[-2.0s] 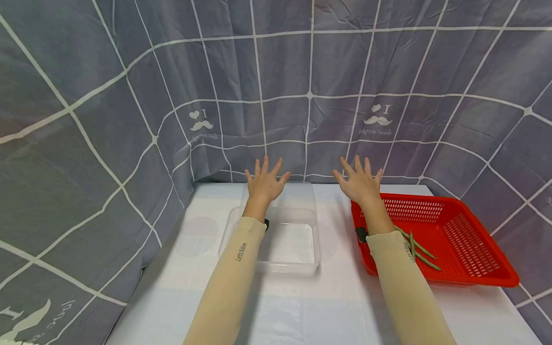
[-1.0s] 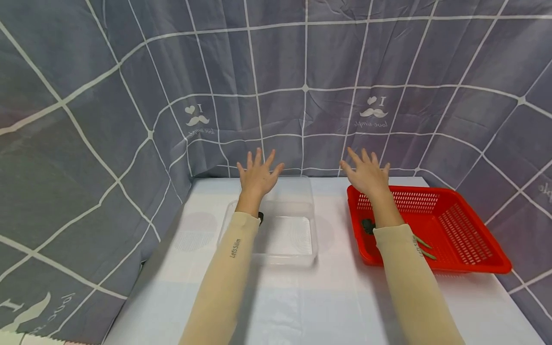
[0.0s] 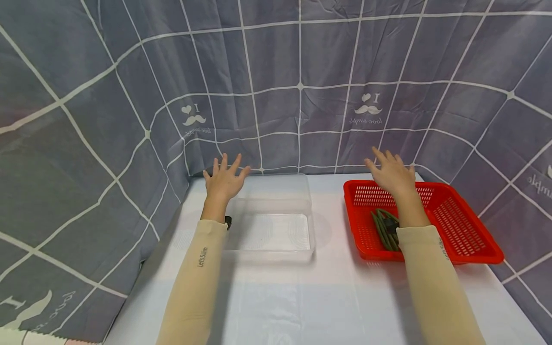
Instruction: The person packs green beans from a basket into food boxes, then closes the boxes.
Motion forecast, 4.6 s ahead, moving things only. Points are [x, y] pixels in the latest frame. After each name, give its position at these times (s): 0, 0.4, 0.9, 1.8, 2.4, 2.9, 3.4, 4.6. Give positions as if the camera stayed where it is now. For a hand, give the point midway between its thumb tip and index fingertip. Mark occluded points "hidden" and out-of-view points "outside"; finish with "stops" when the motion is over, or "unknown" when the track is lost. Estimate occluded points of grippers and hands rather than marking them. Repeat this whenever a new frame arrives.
green bean: [404, 233] [404, 233] [404, 233] [404, 233] [404, 233] [404, 233] [404, 235] [401, 222]
left hand: [242, 160] [233, 169] [225, 180] [225, 200] [225, 202] stops
right hand: [367, 152] [374, 154] [385, 162] [407, 189] [410, 211] [405, 225] [400, 229] [394, 213]

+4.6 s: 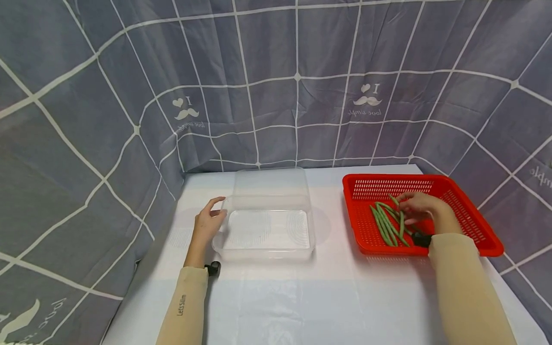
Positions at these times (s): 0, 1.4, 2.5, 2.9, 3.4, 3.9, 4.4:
green bean: [401, 217] [356, 181] [305, 187] [290, 200] [283, 211] [281, 221] [282, 228]
right hand: [394, 207] [349, 167] [299, 174] [282, 187] [272, 199] [267, 211] [270, 221]

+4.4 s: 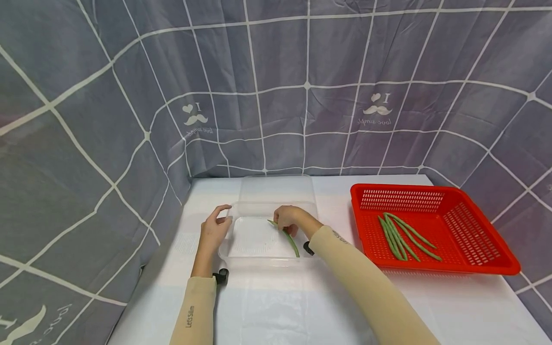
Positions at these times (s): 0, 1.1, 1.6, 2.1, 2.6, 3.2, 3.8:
right hand: [276, 228] [272, 222] [276, 197] [299, 178] [324, 169] [360, 169] [393, 178]

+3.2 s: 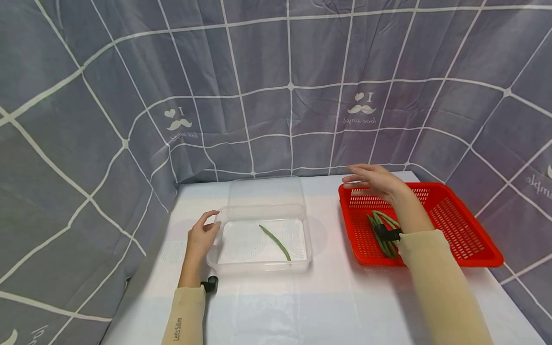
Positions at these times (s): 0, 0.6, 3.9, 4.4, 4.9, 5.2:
green bean: [398, 226] [398, 226] [396, 223] [391, 215] [382, 204] [373, 200]
right hand: [346, 169] [378, 176] [396, 224] [390, 215] [378, 203] [367, 199]

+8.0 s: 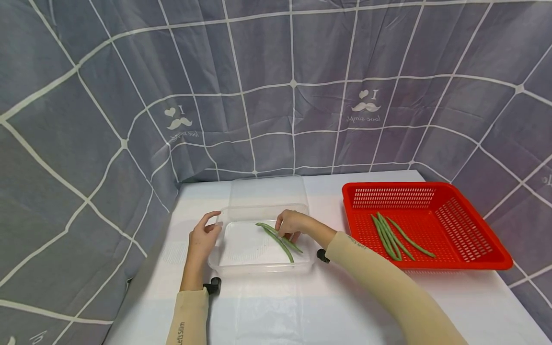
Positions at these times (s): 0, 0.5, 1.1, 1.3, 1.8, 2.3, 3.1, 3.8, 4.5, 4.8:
right hand: [275, 235] [276, 240] [276, 236] [275, 233] [284, 215] [312, 199] [349, 191] [389, 191] [400, 211] unknown

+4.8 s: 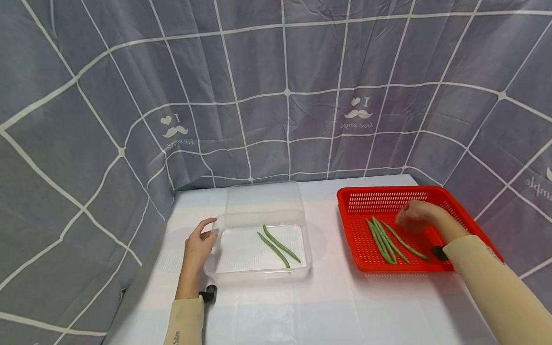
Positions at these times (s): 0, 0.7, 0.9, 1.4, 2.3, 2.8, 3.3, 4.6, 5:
green bean: [402, 242] [402, 242] [400, 241] [401, 241] [387, 230] [373, 222] [352, 214] [305, 211] [288, 217]

